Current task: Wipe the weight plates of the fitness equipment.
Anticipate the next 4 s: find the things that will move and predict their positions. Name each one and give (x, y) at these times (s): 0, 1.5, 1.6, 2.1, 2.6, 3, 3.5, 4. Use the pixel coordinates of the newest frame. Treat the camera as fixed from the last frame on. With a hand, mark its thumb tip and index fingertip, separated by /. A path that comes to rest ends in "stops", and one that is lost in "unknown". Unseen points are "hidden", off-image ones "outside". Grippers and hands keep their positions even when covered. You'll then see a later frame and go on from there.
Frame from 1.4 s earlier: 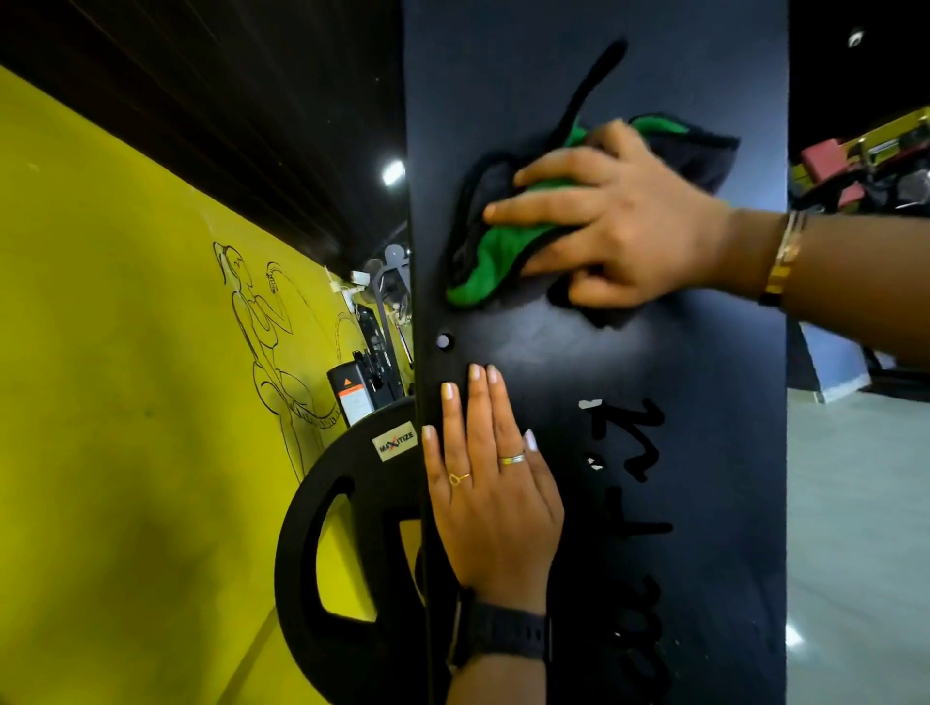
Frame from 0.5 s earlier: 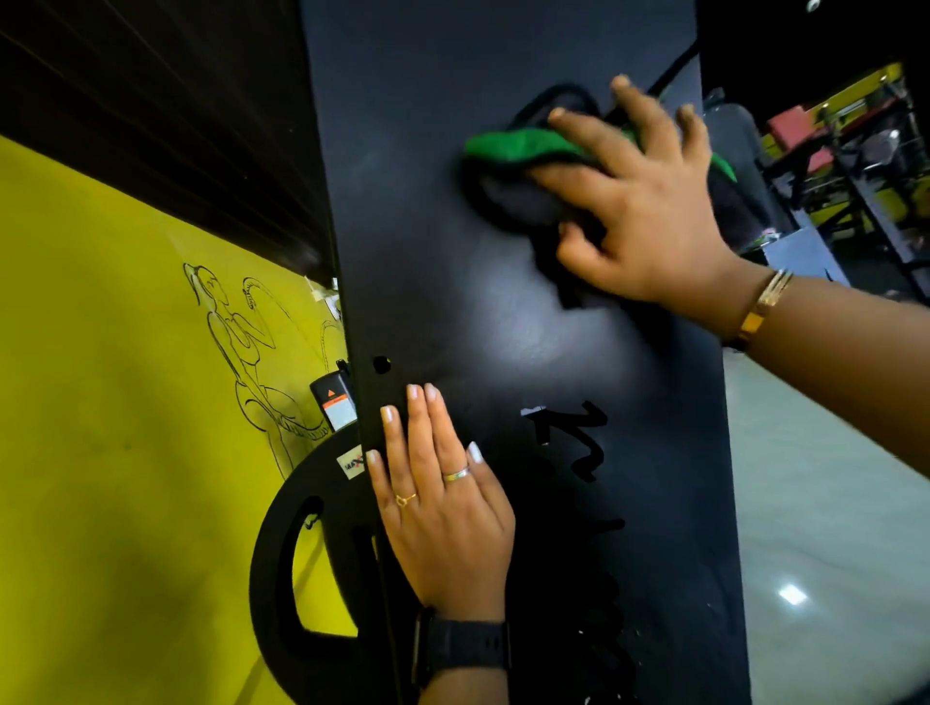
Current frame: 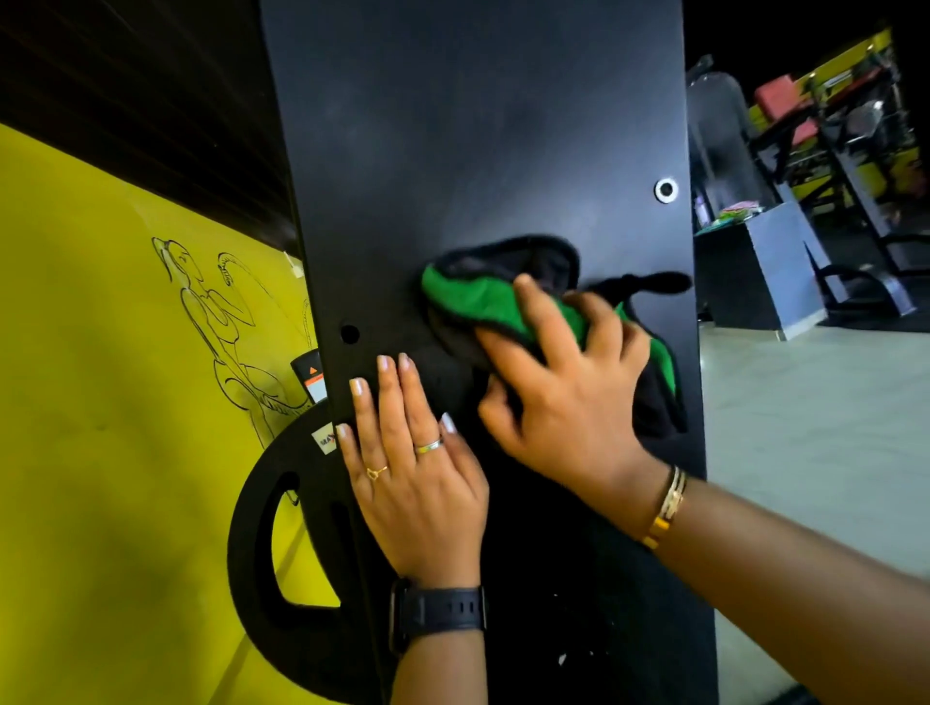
green and dark gray cleaning cloth: (541, 317) (605, 520) (619, 542) (563, 348) (570, 387) (440, 414) (482, 406) (562, 482)
left hand: (436, 416)/(393, 367) (431, 416)/(396, 365) (431, 418)/(397, 367) (434, 421)/(398, 368) (433, 562)/(390, 517) (438, 589)/(393, 541) (440, 624)/(396, 570) (451, 631)/(400, 579)
right hand: (494, 370)/(484, 321) (565, 573)/(562, 538) (585, 585)/(584, 562) (525, 389)/(512, 328) (550, 424)/(531, 383) (410, 472)/(381, 433) (454, 441)/(433, 405) (531, 524)/(514, 513)

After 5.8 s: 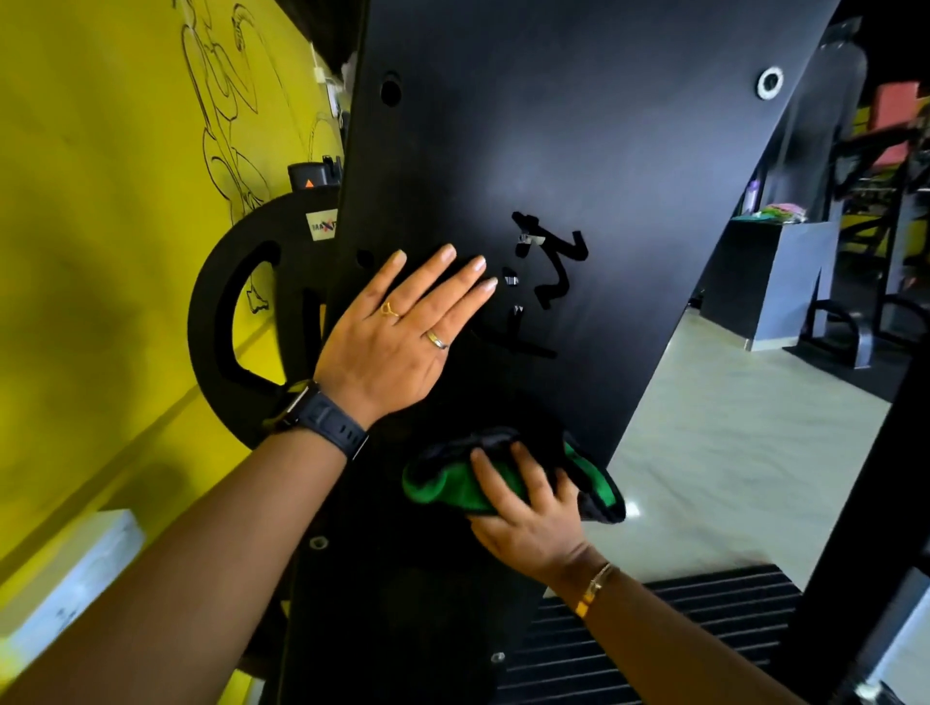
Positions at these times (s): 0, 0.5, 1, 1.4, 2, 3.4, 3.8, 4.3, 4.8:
green and dark gray cleaning cloth: (509, 474) (453, 442) (414, 448) (433, 493) (453, 522) (521, 498) (573, 348) (487, 500) (533, 517)
left hand: (443, 316)/(485, 267) (419, 305)/(474, 273) (422, 311)/(475, 276) (426, 313)/(474, 275) (427, 316)/(470, 275) (455, 345)/(472, 283) stops
right hand: (464, 500)/(469, 490) (402, 461)/(405, 449) (341, 465)/(328, 449) (395, 532)/(373, 502) (416, 560)/(393, 529) (473, 518)/(483, 495) (539, 355)/(565, 312) (440, 514)/(451, 503) (495, 536)/(499, 531)

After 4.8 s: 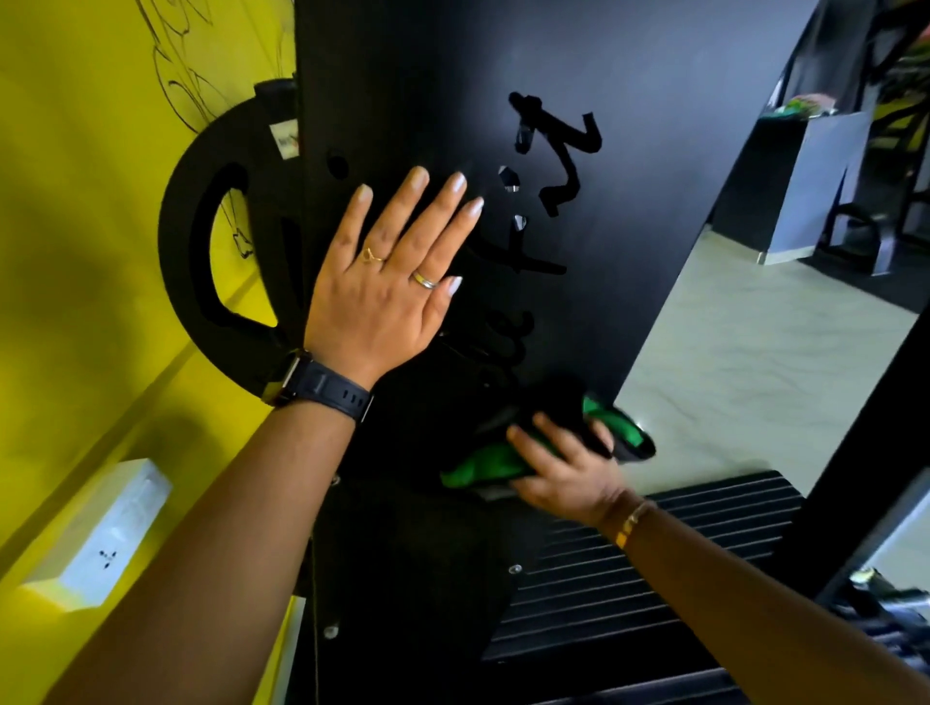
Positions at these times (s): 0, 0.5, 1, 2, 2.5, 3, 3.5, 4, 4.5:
green and dark gray cleaning cloth: (545, 443) (495, 438) (439, 544) (428, 543) (381, 579) (491, 521) (458, 550) (488, 477) (495, 551)
left hand: (449, 263)/(466, 190) (411, 339)/(440, 287) (407, 373)/(447, 335) (419, 399)/(453, 364) (420, 401)/(450, 367) (417, 399)/(449, 363) (419, 402)/(447, 361) (420, 401)/(446, 363) (413, 397)/(448, 367)
right hand: (507, 464)/(511, 458) (443, 465)/(443, 444) (455, 558)/(392, 562) (417, 577)/(375, 566) (374, 635)/(351, 621) (484, 557)/(452, 555) (515, 562)/(462, 562) (509, 507)/(447, 508) (566, 568)/(531, 579)

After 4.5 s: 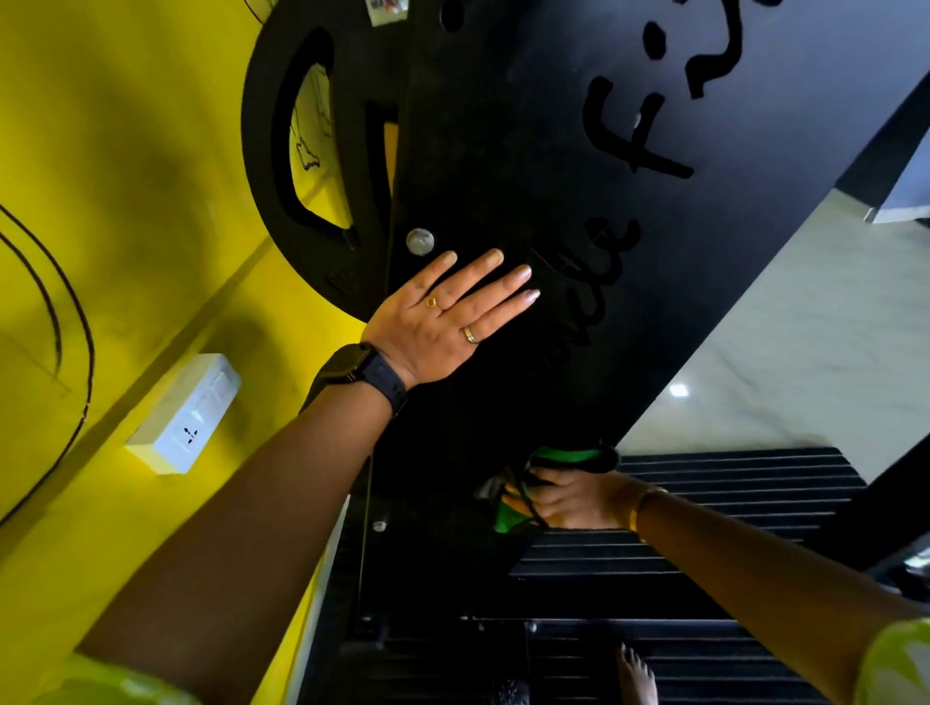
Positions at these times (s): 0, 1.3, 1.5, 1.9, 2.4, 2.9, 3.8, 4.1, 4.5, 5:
green and dark gray cleaning cloth: (541, 477) (545, 431) (549, 449) (496, 476) (399, 488) (455, 533) (476, 526) (538, 517) (605, 418) (739, 148)
left hand: (491, 307)/(532, 279) (486, 392)/(524, 365) (491, 391)/(525, 362) (481, 402)/(511, 369) (468, 394)/(501, 361) (471, 406)/(501, 374) (474, 392)/(506, 367) (472, 393)/(505, 366) (473, 397)/(505, 364) (501, 374)/(514, 325)
right hand: (612, 502)/(574, 507) (557, 458)/(521, 460) (564, 479)/(523, 451) (523, 484)/(485, 485) (426, 499)/(368, 521) (514, 534)/(473, 552) (548, 545)/(510, 541) (633, 532)/(575, 538) (626, 444)/(578, 438) (643, 274)/(703, 177)

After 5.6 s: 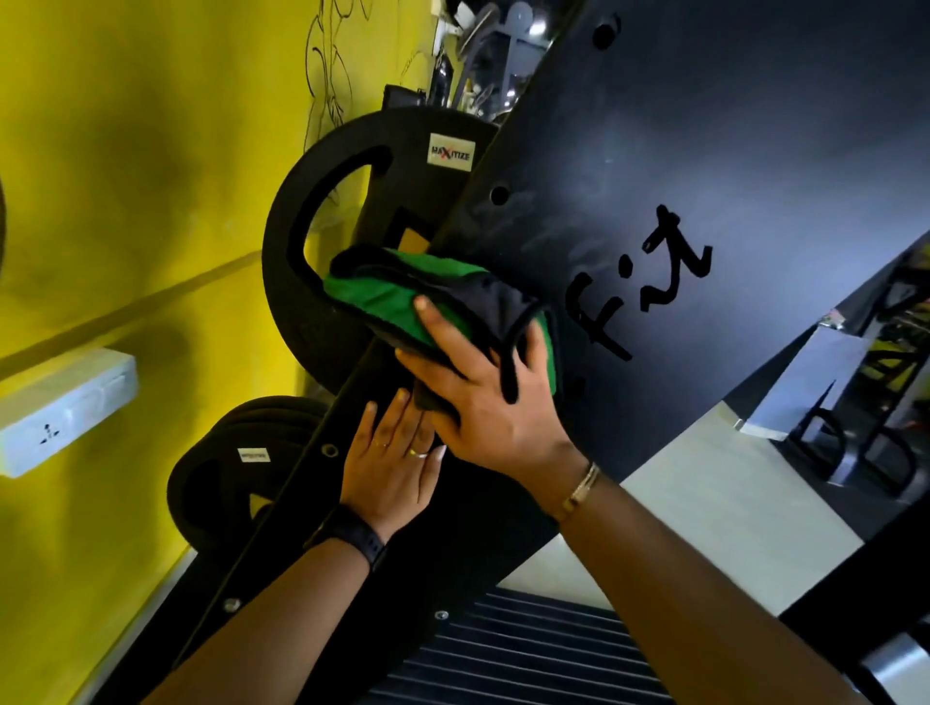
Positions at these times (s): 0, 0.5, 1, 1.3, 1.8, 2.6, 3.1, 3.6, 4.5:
green and dark gray cleaning cloth: (450, 313) (760, 210) (556, 453) (652, 371) (551, 460) (505, 483) (381, 536) (353, 632) (255, 647)
left hand: (439, 433)/(423, 401) (507, 390)/(507, 336) (481, 434)/(491, 382) (473, 437)/(482, 387) (472, 441)/(482, 393) (389, 490)/(389, 451) (305, 560)/(307, 529) (304, 575)/(290, 525) (296, 574)/(287, 528)
right hand: (426, 382)/(408, 336) (671, 314)/(703, 240) (500, 512)/(510, 458) (581, 438)/(636, 384) (489, 495)/(505, 445) (449, 531)/(476, 485) (343, 582)/(354, 548) (334, 666)/(334, 636) (274, 697)/(260, 666)

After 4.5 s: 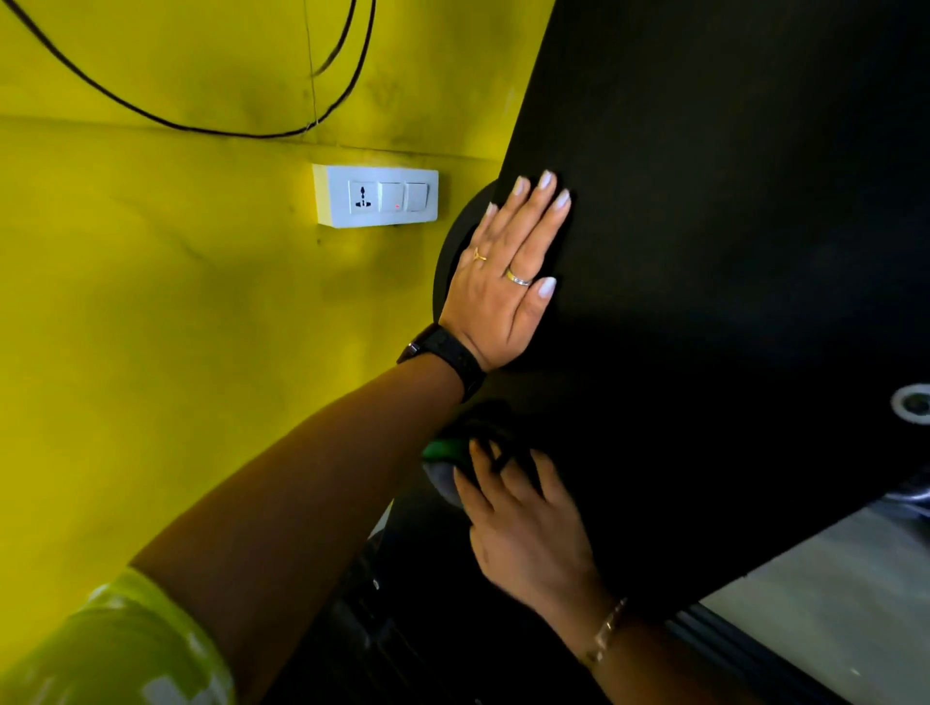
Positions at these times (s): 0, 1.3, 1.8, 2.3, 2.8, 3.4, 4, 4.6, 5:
green and dark gray cleaning cloth: (477, 454) (480, 535) (438, 514) (403, 575) (446, 611) (711, 427) hidden hidden hidden
left hand: (547, 257)/(545, 189) (520, 431)/(547, 385) (518, 428)/(541, 378) (519, 426)/(537, 376) (513, 429)/(544, 381) (534, 404)/(554, 348) unknown
right hand: (485, 540)/(477, 484) (468, 600)/(465, 533) (424, 558)/(417, 543) (398, 628)/(380, 589) (465, 678)/(454, 661) (673, 493)/(684, 421) unknown

